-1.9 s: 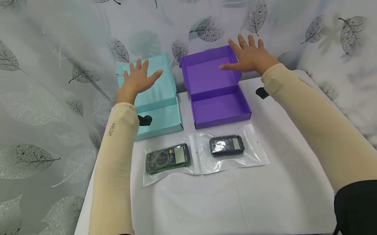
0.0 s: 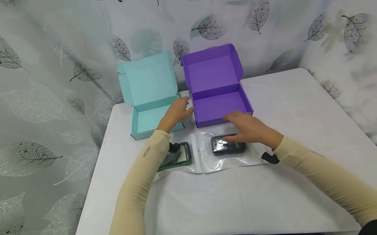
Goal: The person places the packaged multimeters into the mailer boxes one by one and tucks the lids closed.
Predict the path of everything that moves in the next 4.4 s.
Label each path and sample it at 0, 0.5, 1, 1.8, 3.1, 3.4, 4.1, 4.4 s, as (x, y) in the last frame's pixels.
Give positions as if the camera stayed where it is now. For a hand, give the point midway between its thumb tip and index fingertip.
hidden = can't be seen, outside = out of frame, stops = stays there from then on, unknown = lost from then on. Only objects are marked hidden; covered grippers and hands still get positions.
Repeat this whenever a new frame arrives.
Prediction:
bagged small black multimeter: (228, 145) (228, 145) (227, 145) (227, 145) (220, 107) (217, 99) (214, 95) (217, 98)
left hand: (194, 103) (200, 110) (200, 113) (200, 115) (197, 113) (195, 115) (197, 115) (198, 110)
right hand: (226, 130) (224, 146) (225, 147) (226, 146) (219, 109) (215, 99) (213, 95) (215, 97)

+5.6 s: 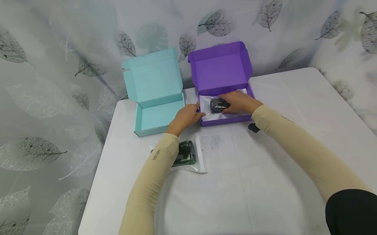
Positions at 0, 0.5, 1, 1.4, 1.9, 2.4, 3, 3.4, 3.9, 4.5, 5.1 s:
left hand: (204, 108) (202, 101) (201, 93) (204, 93) (204, 92) (204, 93) (204, 92) (202, 91) (202, 90) (200, 89) (198, 89)
right hand: (222, 105) (236, 86) (247, 79) (249, 78) (249, 80) (249, 84) (250, 89) (249, 90) (248, 90) (252, 84) (254, 86)

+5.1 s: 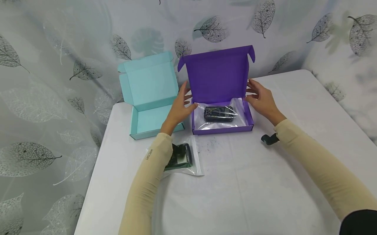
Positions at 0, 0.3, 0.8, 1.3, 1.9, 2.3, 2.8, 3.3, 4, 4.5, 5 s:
purple mailer box: (219, 95) (219, 96) (219, 96) (220, 101) (220, 103) (221, 105) (220, 106) stops
left hand: (194, 92) (194, 92) (194, 92) (193, 92) (195, 93) (196, 97) (195, 98) (191, 98) (192, 100) (188, 104) (190, 104)
right hand: (249, 88) (249, 90) (249, 90) (247, 91) (247, 91) (247, 94) (246, 94) (246, 95) (247, 97) (254, 95) (260, 94)

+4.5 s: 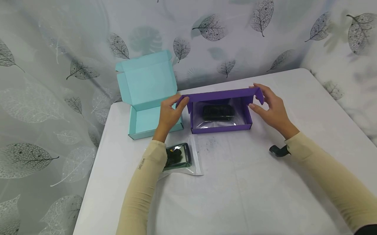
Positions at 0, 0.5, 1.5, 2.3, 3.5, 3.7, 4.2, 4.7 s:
left hand: (187, 103) (188, 103) (190, 108) (190, 110) (190, 118) (190, 120) (193, 123) (194, 124)
right hand: (253, 94) (259, 93) (260, 99) (258, 99) (256, 104) (254, 104) (253, 109) (252, 115)

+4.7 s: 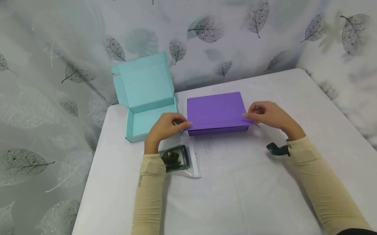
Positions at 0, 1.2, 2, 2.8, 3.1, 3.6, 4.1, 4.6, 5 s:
left hand: (191, 126) (190, 131) (190, 133) (191, 132) (191, 132) (193, 126) (196, 126) stops
right hand: (249, 116) (251, 126) (250, 129) (251, 128) (249, 126) (248, 123) (245, 120) stops

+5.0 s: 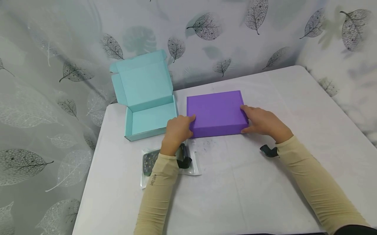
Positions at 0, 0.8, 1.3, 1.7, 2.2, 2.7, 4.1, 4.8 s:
purple mailer box: (216, 114) (217, 112) (216, 112) (219, 108) (229, 103) (239, 99) (255, 95) (255, 95)
left hand: (196, 124) (196, 123) (197, 123) (199, 120) (207, 118) (203, 116) (135, 110) (126, 128)
right hand: (244, 120) (244, 122) (244, 123) (245, 115) (252, 108) (263, 102) (256, 98) (186, 157)

